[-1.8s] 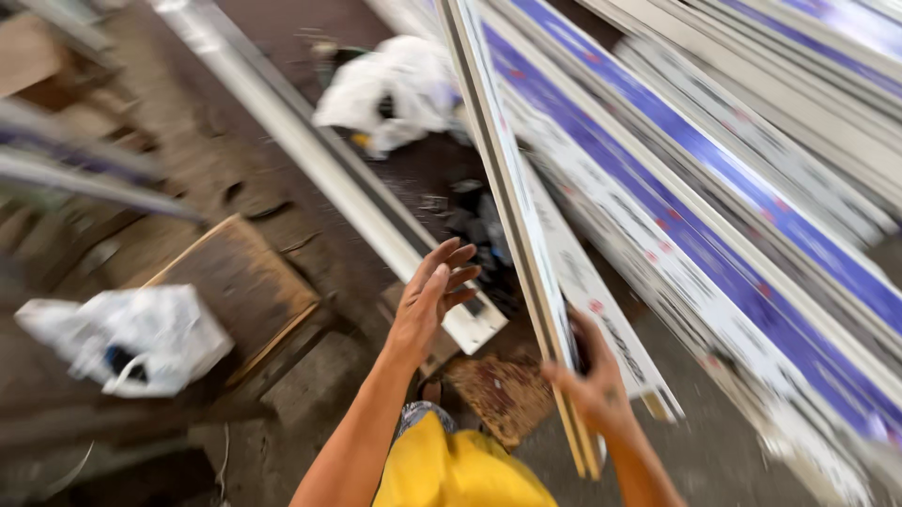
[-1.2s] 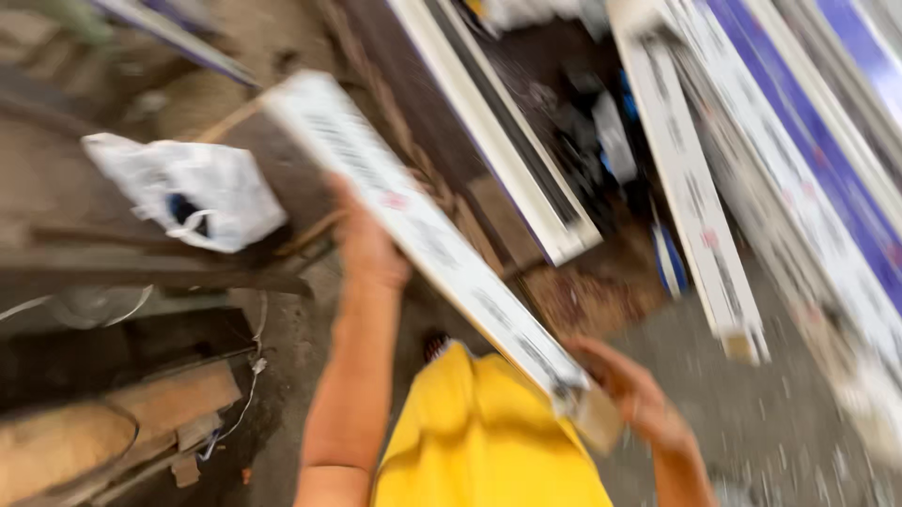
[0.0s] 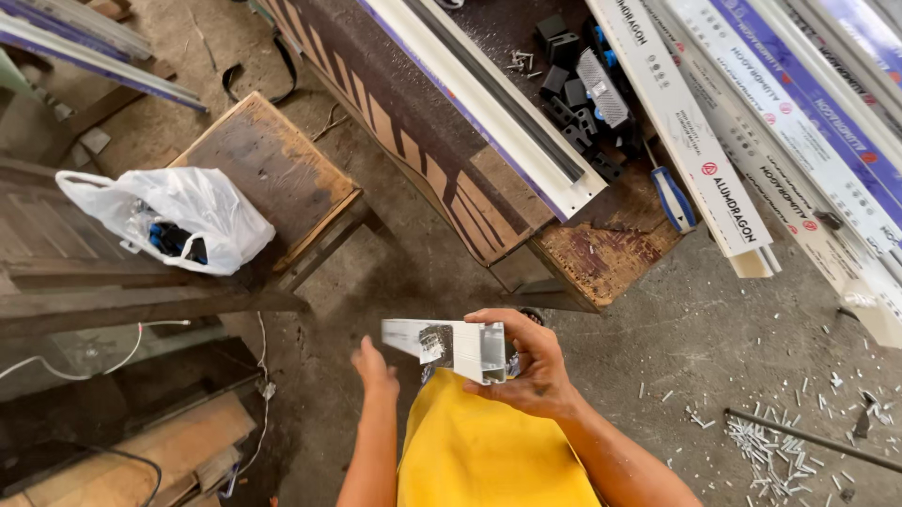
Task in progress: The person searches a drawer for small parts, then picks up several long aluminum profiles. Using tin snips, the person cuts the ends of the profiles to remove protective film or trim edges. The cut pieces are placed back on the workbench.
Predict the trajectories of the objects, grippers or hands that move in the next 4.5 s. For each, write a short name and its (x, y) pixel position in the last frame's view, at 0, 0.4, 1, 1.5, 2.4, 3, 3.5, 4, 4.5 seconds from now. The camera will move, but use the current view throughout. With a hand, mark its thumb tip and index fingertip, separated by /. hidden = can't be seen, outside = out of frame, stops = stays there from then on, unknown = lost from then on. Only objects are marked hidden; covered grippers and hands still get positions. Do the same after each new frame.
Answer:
white aluminum profile: (440, 346) (473, 369) (527, 367) (453, 404) (386, 403) (401, 390) (396, 389) (417, 369) (407, 366)
hand tool with red and yellow handles: hidden hidden hidden hidden (619, 117) (619, 117) (657, 137) (673, 127) hidden
left hand: (362, 327)/(363, 326) (507, 409)/(480, 319) (581, 424)/(546, 360) (426, 397)/(453, 381) (381, 404)/(401, 393) (401, 391)/(416, 390) (412, 398)/(432, 397) (414, 373)/(428, 370) (405, 367)/(422, 363)
right hand: (468, 388)/(477, 319) (490, 394)/(481, 333) (528, 393)/(510, 341) (501, 423)/(458, 400) (549, 96)/(575, 101) (557, 107)/(569, 108) (574, 150)/(588, 145) (573, 114)/(574, 121) unknown

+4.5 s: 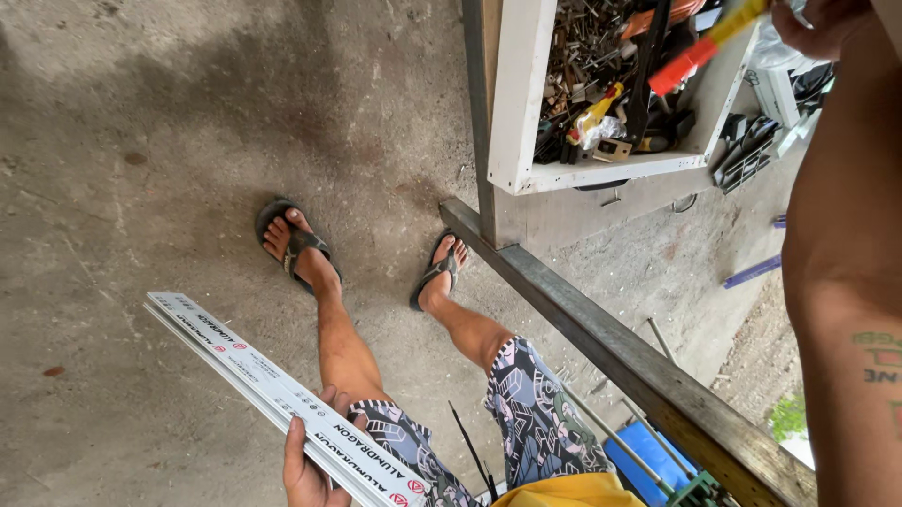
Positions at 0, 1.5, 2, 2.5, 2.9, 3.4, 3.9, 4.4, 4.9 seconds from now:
white aluminum profile: (289, 408) hidden hidden hidden hidden outside outside outside outside

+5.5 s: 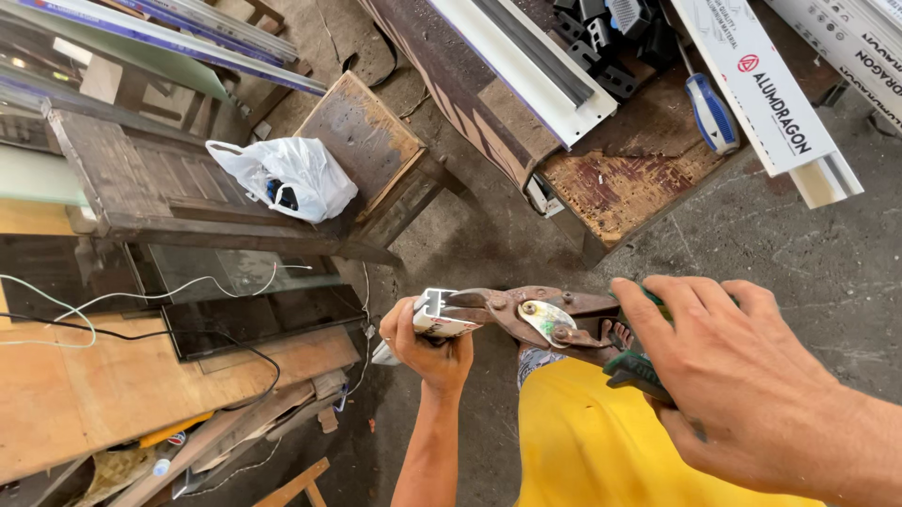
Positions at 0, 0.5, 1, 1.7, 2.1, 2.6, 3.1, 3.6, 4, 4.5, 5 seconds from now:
white aluminum profile: (423, 324) (424, 319) (422, 317) (418, 320) (420, 323) (414, 322) (412, 325) (392, 318) (389, 331) (407, 332) (413, 331)
green-handled tin snips: (557, 321) (559, 309) (560, 306) (557, 312) (551, 315) (553, 299) (552, 302) (577, 330) (542, 339) (532, 340) (525, 339)
left hand: (472, 309)/(412, 307) (473, 314)/(409, 305) (470, 310)/(408, 305) (463, 311)/(401, 313) (452, 308)/(395, 319) (456, 311)/(394, 318) (445, 309)/(394, 322) (430, 321)/(372, 309) (440, 334)/(378, 322) (445, 330)/(373, 329) (446, 323)/(378, 330)
right hand: (675, 402)/(635, 281) (675, 376)/(626, 265) (677, 376)/(631, 273) (659, 387)/(621, 274) (653, 387)/(612, 272) (650, 351)/(622, 260) (659, 338)/(621, 277) (722, 413)/(649, 265) (698, 420)/(621, 276) (675, 419)/(615, 277) (671, 416)/(611, 274)

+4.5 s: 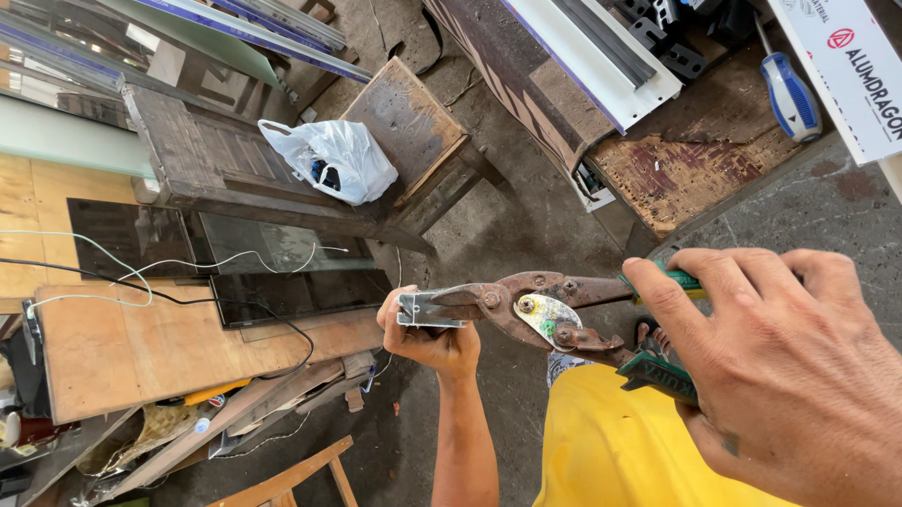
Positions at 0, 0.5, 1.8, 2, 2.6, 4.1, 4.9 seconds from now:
white aluminum profile: (427, 310) (433, 309) (426, 304) (423, 299) (427, 298) (250, 268) (254, 425)
green-handled tin snips: (557, 317) (550, 315) (553, 289) (616, 295) (597, 286) (615, 352) (632, 283)
left hand: (465, 308)/(393, 307) (466, 301)/(398, 307) (464, 290)/(401, 301) (464, 299)/(397, 293) (441, 303)/(397, 273) (358, 273)/(365, 248) (415, 345)/(352, 331)
right hand: (708, 402)/(646, 253) (703, 399)/(642, 249) (704, 338)/(628, 230) (748, 372)/(698, 229) (588, 355)/(598, 289) (671, 418)/(642, 335) (732, 322)/(702, 226)

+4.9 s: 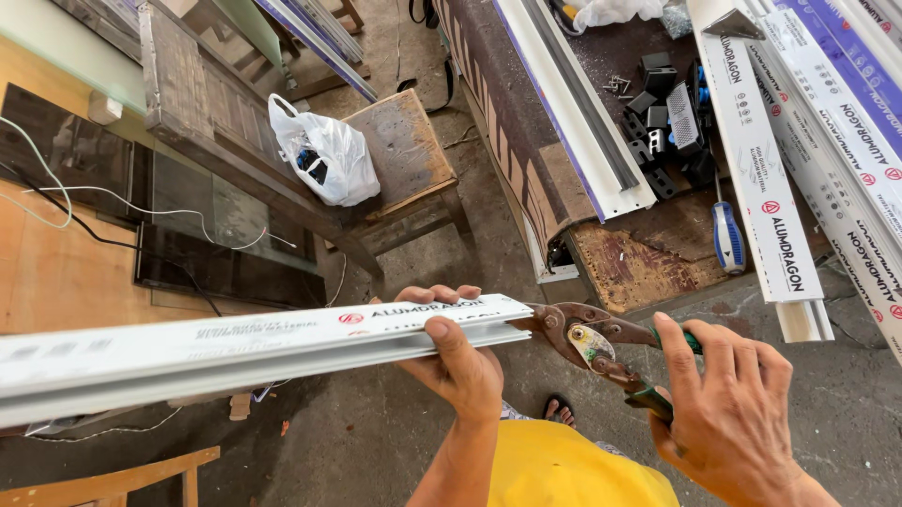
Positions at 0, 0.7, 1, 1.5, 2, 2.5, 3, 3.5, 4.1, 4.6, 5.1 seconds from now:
white aluminum profile: (254, 349) (279, 386) (253, 364) (270, 346) (278, 351) (278, 364) (280, 364) (280, 363) (270, 378) (254, 354) (522, 121)
green-handled tin snips: (599, 348) (573, 313) (577, 312) (572, 314) (567, 314) (559, 304) (555, 307) (555, 309) (549, 304) (592, 324) (692, 420)
left hand: (436, 327)/(366, 300) (428, 343)/(344, 333) (399, 337)/(322, 320) (410, 326)/(329, 308) (417, 328)/(329, 315) (411, 335)/(322, 323) (407, 334)/(314, 324) (404, 335)/(308, 326) (401, 338)/(304, 332) (374, 327)/(303, 305) (553, 284)/(514, 259)
right hand: (664, 403)/(667, 317) (641, 344)/(617, 275) (636, 363)/(630, 274) (636, 363)/(629, 283) (632, 360)/(628, 278) (628, 338)/(612, 270) (625, 351)/(612, 274) (622, 349)/(610, 275) (616, 340)/(598, 270) (639, 380)/(640, 296) (649, 448)/(673, 438)

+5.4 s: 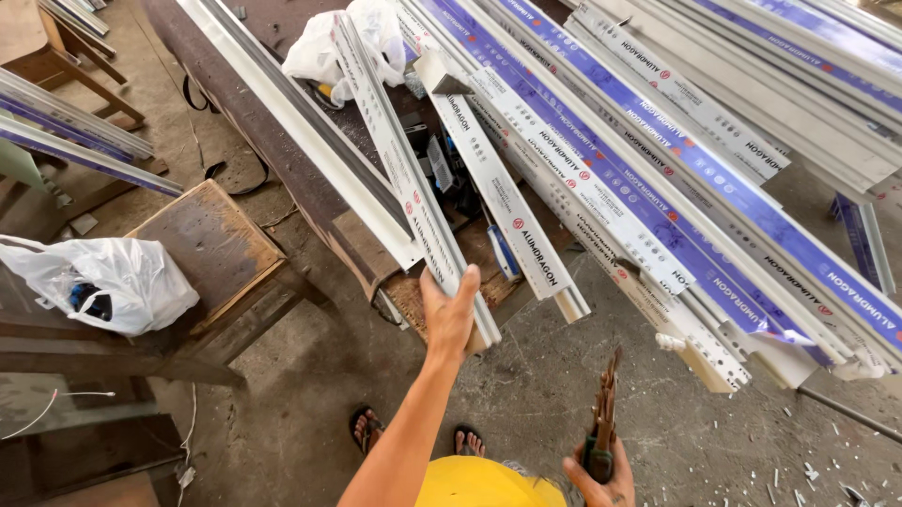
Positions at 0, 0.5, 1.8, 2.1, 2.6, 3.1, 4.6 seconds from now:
white aluminum profile: (409, 190) (498, 102) (596, 145) stops
white aluminum profile: (581, 176) (581, 176) (554, 179) (540, 182) (349, 214) (106, 384) outside
green-handled tin snips: (603, 422) (640, 417) (681, 387) (667, 375) (593, 408) (523, 398) (475, 345)
left hand: (475, 274)/(439, 264) (601, 178)/(524, 189) (584, 230)/(527, 217) (554, 229)/(558, 217) (390, 257)/(401, 245) (276, 369)/(222, 362) (269, 441)/(143, 478)
right hand: (570, 456)/(593, 434) (588, 446)/(612, 432) (653, 424)/(659, 386) (643, 409)/(643, 383) (575, 462)/(588, 402) (580, 463)/(570, 372) (540, 343)/(525, 301)

